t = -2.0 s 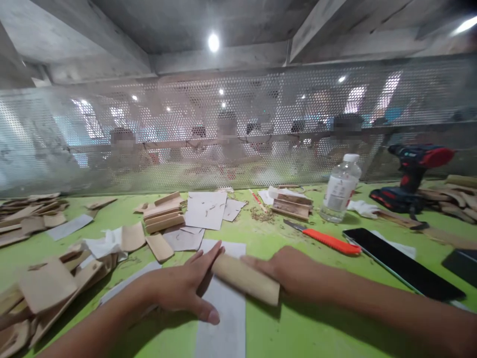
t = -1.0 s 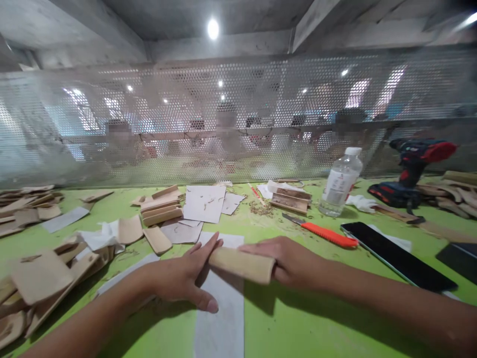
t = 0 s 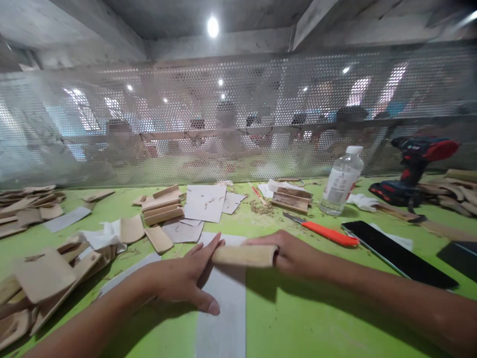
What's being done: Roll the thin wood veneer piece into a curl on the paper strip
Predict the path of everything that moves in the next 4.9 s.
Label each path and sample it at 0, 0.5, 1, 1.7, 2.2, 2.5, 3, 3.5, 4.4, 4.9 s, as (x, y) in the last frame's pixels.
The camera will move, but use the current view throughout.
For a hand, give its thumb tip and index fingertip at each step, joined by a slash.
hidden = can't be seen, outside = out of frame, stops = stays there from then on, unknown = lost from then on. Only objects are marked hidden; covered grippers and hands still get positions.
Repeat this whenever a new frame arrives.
curved bamboo veneer piece: (244, 257) (238, 261) (238, 268) (251, 218) (248, 233) (246, 243) (249, 248) (247, 247) (248, 257) (246, 259)
right hand: (264, 267)/(243, 268) (249, 257)/(253, 266) (252, 268)/(259, 278) (259, 225)/(282, 238) unknown

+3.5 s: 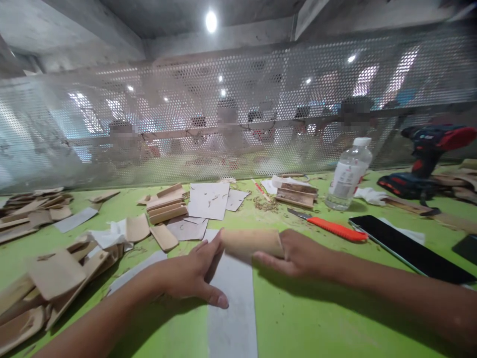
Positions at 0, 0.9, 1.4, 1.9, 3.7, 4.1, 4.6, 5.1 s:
curved bamboo veneer piece: (251, 244) (252, 254) (250, 256) (259, 238) (251, 250) (254, 240) (257, 233) (249, 259)
right hand: (255, 269)/(278, 277) (255, 274)/(285, 288) (254, 252)/(243, 241) (254, 247)/(250, 251) (256, 260)/(267, 266) (255, 239)/(266, 251) (255, 254)/(289, 269) (253, 269)/(283, 284)

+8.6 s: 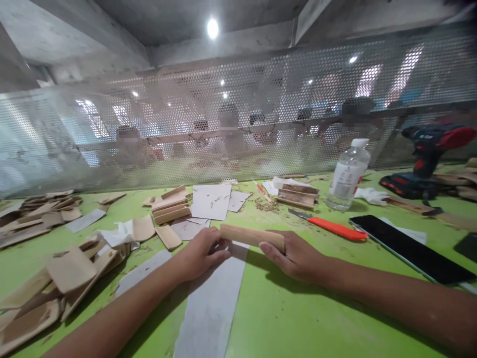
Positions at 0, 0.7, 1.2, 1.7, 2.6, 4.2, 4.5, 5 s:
curved bamboo veneer piece: (252, 238) (243, 240) (246, 257) (273, 335) outside (256, 317) (273, 220) (272, 224)
long white sandpaper strip: hidden (214, 311) (240, 347) (238, 344) (234, 336) (230, 331) (243, 322) (222, 285)
right hand: (258, 245)/(261, 254) (251, 254)/(240, 235) (258, 272)/(252, 256) (308, 329)/(276, 312) outside/(268, 291) outside/(233, 262) (264, 248)/(271, 200) (263, 245)/(268, 205)

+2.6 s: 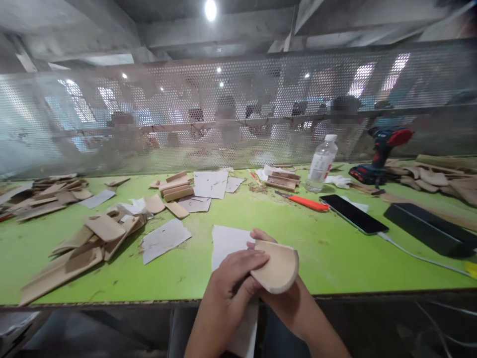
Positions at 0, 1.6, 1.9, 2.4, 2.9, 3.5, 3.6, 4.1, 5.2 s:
curved bamboo veneer piece: (274, 266) (247, 249) (261, 194) (260, 197) (260, 199) (248, 221) (247, 229) (248, 249) (248, 243)
long white sandpaper strip: (233, 257) (230, 254) (238, 253) (224, 230) (228, 234) (241, 250) (241, 250) (232, 238) (231, 234)
left hand: (262, 275)/(270, 258) (223, 264)/(226, 235) (230, 297)/(239, 256) (191, 238)/(192, 233) (208, 274)/(229, 242) (234, 243)/(227, 209) (234, 242)/(228, 210) (228, 230)/(232, 214) (225, 234)/(232, 213)
right hand: (248, 277)/(255, 235) (260, 279)/(231, 220) (253, 212)/(260, 180) (253, 211)/(258, 185) (252, 210)/(258, 186) (250, 249)/(241, 206) (252, 258)/(238, 214) (260, 278)/(235, 232) (264, 278)/(234, 239)

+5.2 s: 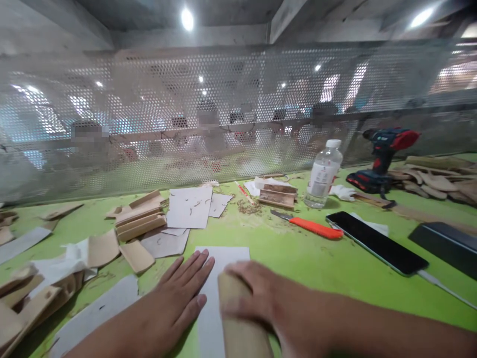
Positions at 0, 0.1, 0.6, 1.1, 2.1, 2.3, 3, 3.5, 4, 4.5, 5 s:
curved bamboo veneer piece: (243, 318) (245, 281) (250, 285) (253, 284) (252, 341) (245, 318) (238, 341) (232, 310) (239, 271) (232, 291) (241, 273)
long white sandpaper strip: (213, 310) (221, 310) (225, 317) (228, 319) (217, 326) (215, 328) (212, 324) (230, 351) (231, 321) (232, 338) (233, 326)
right hand: outside/(220, 311) outside/(226, 278) outside/(228, 284) outside/(232, 288) outside/(229, 325) outside/(228, 308) outside/(222, 291) (249, 337)/(234, 268) (249, 284)/(240, 254) (250, 355)/(231, 254) (247, 331)/(229, 272)

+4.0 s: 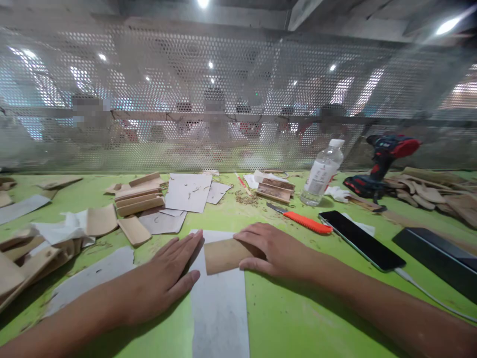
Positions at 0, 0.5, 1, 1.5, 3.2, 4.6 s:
curved bamboo veneer piece: (231, 255) (223, 270) (233, 256) (235, 284) (230, 285) (228, 309)
long white sandpaper strip: (220, 295) (219, 309) (221, 300) (212, 302) (209, 291) (203, 302)
left hand: (198, 276)/(203, 235) (203, 276)/(207, 242) (203, 275)/(206, 241) (202, 275)/(210, 243) stops
right hand: (240, 265)/(234, 239) (235, 322)/(226, 237) (234, 304)/(222, 253) (238, 344)/(218, 290) (305, 250)/(304, 221) outside/(220, 285)

